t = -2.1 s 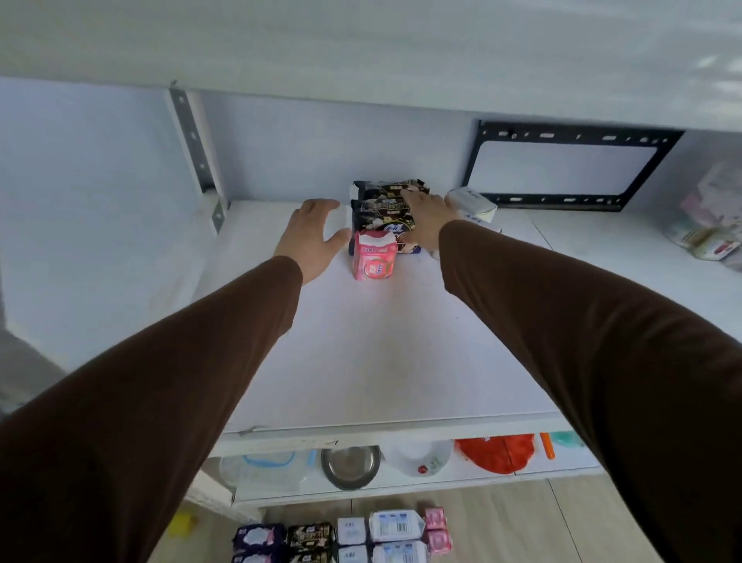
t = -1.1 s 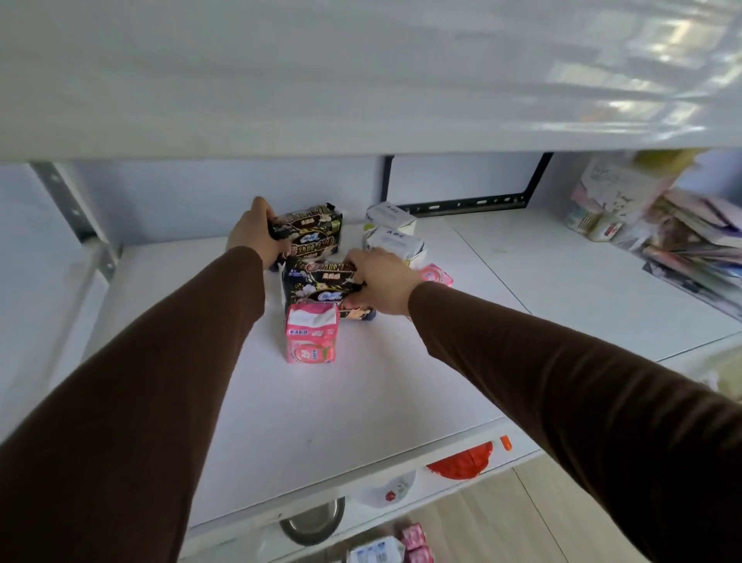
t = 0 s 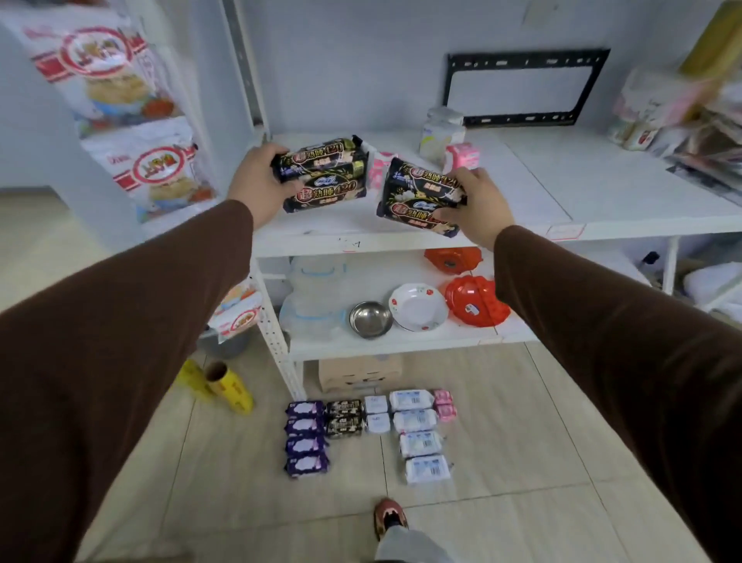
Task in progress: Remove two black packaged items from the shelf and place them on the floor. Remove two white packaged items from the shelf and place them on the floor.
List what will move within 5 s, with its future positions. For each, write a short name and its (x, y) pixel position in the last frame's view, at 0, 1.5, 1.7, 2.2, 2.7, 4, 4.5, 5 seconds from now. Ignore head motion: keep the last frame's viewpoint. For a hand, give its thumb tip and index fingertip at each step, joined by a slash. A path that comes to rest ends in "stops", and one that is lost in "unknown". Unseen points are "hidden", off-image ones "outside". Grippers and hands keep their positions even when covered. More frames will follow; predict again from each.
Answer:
black printed pack: (322, 173) (337, 490) (344, 490) (353, 473) stops
black printed pack: (421, 197) (358, 441) (353, 448) (347, 448) stops
left hand: (299, 184)/(288, 157) (324, 502)/(319, 480) (332, 501)/(329, 483) (341, 484)/(340, 468) (338, 480)/(337, 463) (342, 402)/(337, 369) (443, 314)/(431, 277) (458, 239)/(446, 208)
right hand: (438, 214)/(447, 182) (369, 450)/(370, 433) (365, 453)/(363, 439) (362, 453)/(357, 441) (358, 449)/(357, 437) (394, 393)/(395, 368) (489, 305)/(488, 276) (511, 219)/(511, 194)

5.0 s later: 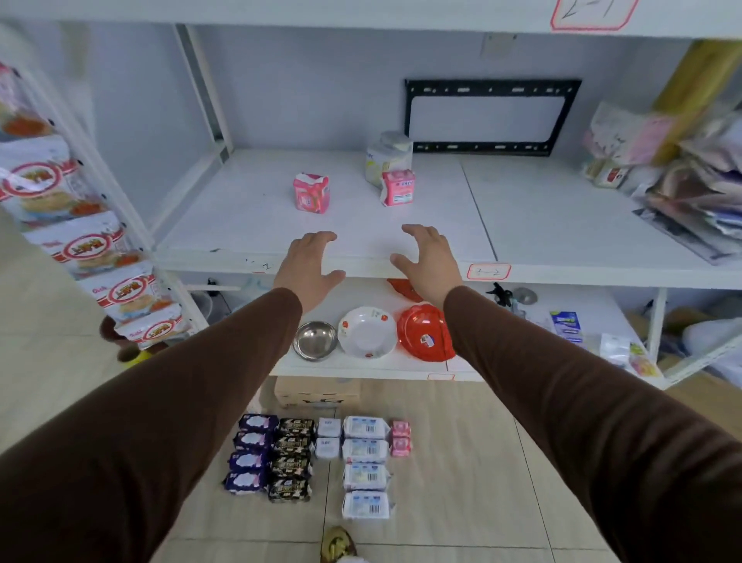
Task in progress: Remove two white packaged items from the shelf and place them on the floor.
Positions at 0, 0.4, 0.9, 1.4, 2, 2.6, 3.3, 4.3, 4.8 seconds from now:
white ABC pack: (384, 164) (384, 164) (384, 164) (386, 168) (369, 170) (360, 134) (305, 194) (226, 441) (270, 506)
white ABC pack: (397, 144) (397, 144) (397, 144) (390, 136) (414, 160) (422, 130) (381, 199) (301, 434) (314, 466)
left hand: (339, 271)/(333, 237) (356, 208)/(351, 179) (366, 162)/(368, 134) (377, 170)/(389, 143) (369, 174)/(360, 152) (358, 145)/(347, 119) (293, 209)/(288, 173) (204, 469)/(212, 424) (254, 526)/(263, 489)
right hand: (396, 254)/(405, 228) (407, 202)/(414, 184) (411, 139)/(411, 137) (387, 132)/(387, 134) (415, 157)/(426, 148) (425, 136)/(431, 111) (380, 210)/(397, 174) (300, 461)/(313, 423) (315, 484)/(326, 455)

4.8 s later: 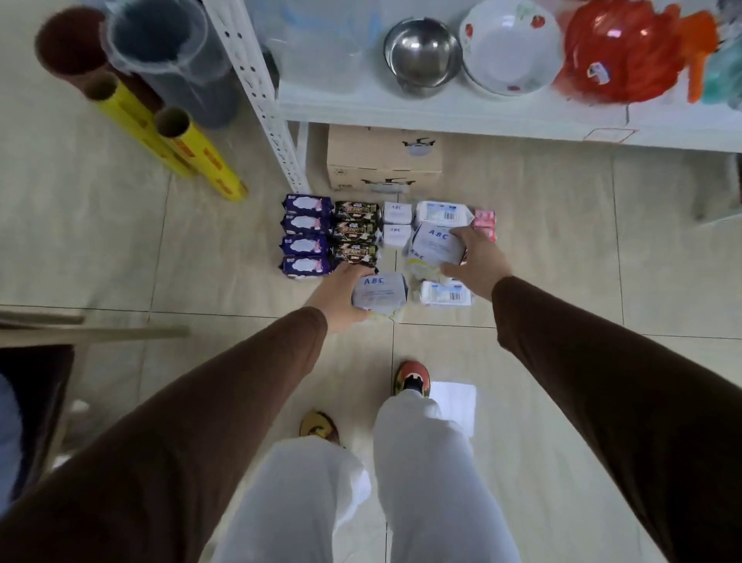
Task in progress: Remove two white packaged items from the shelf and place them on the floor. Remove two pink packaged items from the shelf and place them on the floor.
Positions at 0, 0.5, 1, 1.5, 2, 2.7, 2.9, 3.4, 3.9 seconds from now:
white ABC pack: (379, 294) (397, 296) (402, 288) (400, 283) stops
white ABC pack: (435, 250) (406, 259) (392, 258) stops
left hand: (369, 316)/(369, 274) (385, 306)/(390, 282) (395, 298)/(395, 278) (391, 292)/(393, 271) (389, 288)/(386, 270) (380, 273)/(374, 249) (390, 243)/(380, 213) outside unknown
right hand: (443, 270)/(452, 236) (415, 270)/(416, 247) (398, 266)/(401, 247) (403, 267)/(405, 248) (404, 264)/(407, 247) (416, 261)/(418, 248) (435, 231)/(435, 214) outside outside

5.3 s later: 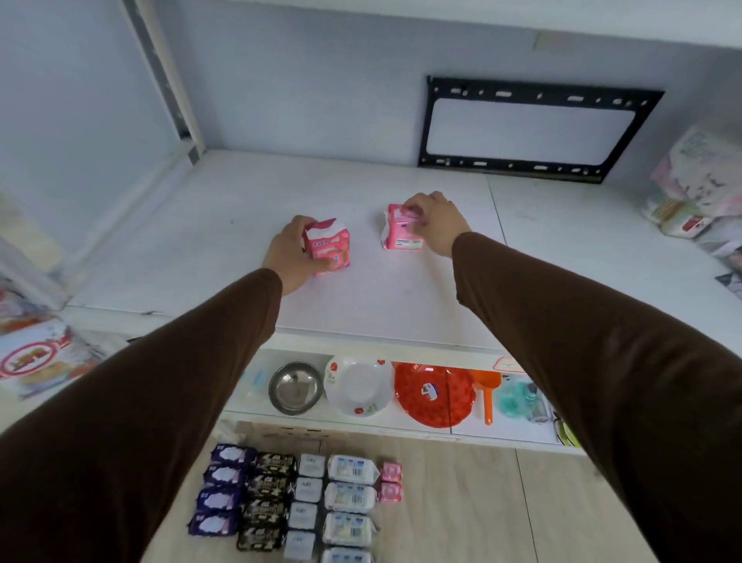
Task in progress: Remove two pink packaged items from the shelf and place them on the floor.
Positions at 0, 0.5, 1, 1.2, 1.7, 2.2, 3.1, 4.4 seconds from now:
small pink pack: (328, 245) (344, 255) (357, 255) (356, 254) (331, 266) (260, 416) outside (397, 550)
small pink pack: (402, 226) (400, 228) (421, 242) (417, 241) (407, 248) (374, 397) outside (391, 522)
left hand: (336, 267)/(319, 229) (351, 269)/(334, 233) (364, 277)/(342, 238) (366, 279)/(343, 246) (333, 292)/(315, 256) (258, 460)/(259, 397) outside (391, 557)/(390, 536)
right hand: (417, 227)/(408, 212) (398, 228)/(412, 219) (430, 215)/(431, 210) (419, 264)/(415, 225) (412, 253)/(413, 235) (374, 406)/(376, 376) outside (399, 522)/(398, 516)

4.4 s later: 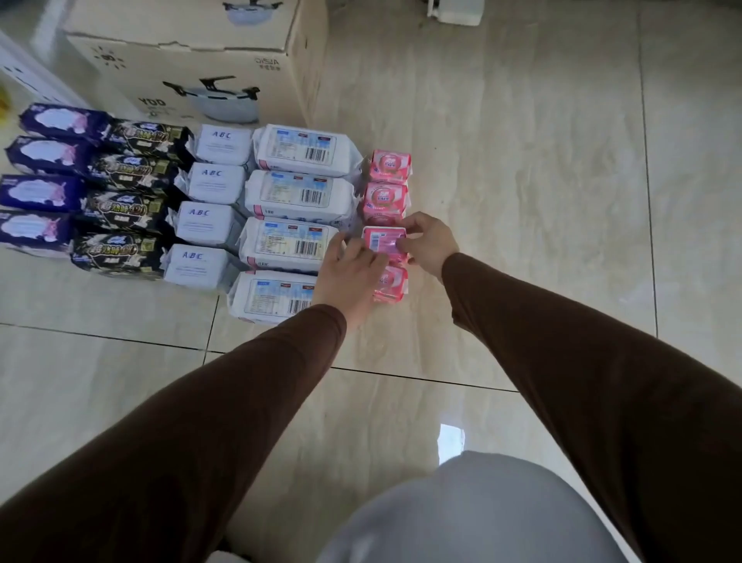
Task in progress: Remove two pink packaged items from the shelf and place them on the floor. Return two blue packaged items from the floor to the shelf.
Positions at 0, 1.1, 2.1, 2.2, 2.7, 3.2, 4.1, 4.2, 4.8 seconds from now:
small pink pack: (391, 282) (387, 275) (374, 271) stops
dark blue pack: (39, 193) (39, 193) (39, 193) (39, 193) (39, 193) (39, 193) (47, 191) (51, 194) outside
dark blue pack: (35, 230) (35, 230) (35, 230) (35, 230) (35, 230) (35, 230) (26, 232) (25, 234) outside
left hand: (378, 291)/(378, 259) (380, 280)/(371, 244) (0, 311)/(8, 164) outside outside outside (5, 203)/(17, 170) (9, 207)/(21, 175) outside
right hand: (400, 243)/(399, 233) (391, 230)/(401, 231) (123, 176)/(163, 115) outside unknown

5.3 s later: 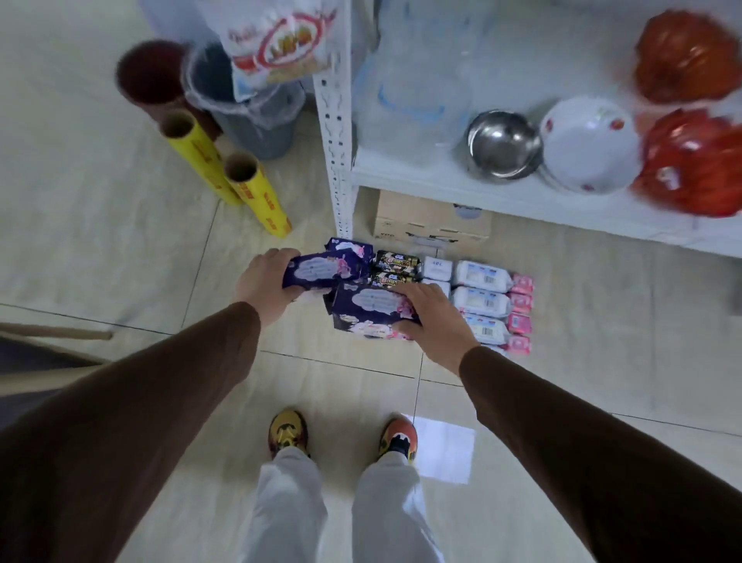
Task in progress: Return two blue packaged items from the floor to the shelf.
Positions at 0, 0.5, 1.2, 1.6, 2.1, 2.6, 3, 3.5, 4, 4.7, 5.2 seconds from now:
dark blue pack: (321, 270) (410, 57) hidden outside outside outside outside outside outside hidden hidden
dark blue pack: (374, 309) outside hidden hidden outside outside outside outside outside hidden hidden
left hand: (300, 288)/(295, 257) (340, 87)/outside unknown
right hand: (396, 322)/(393, 288) outside unknown

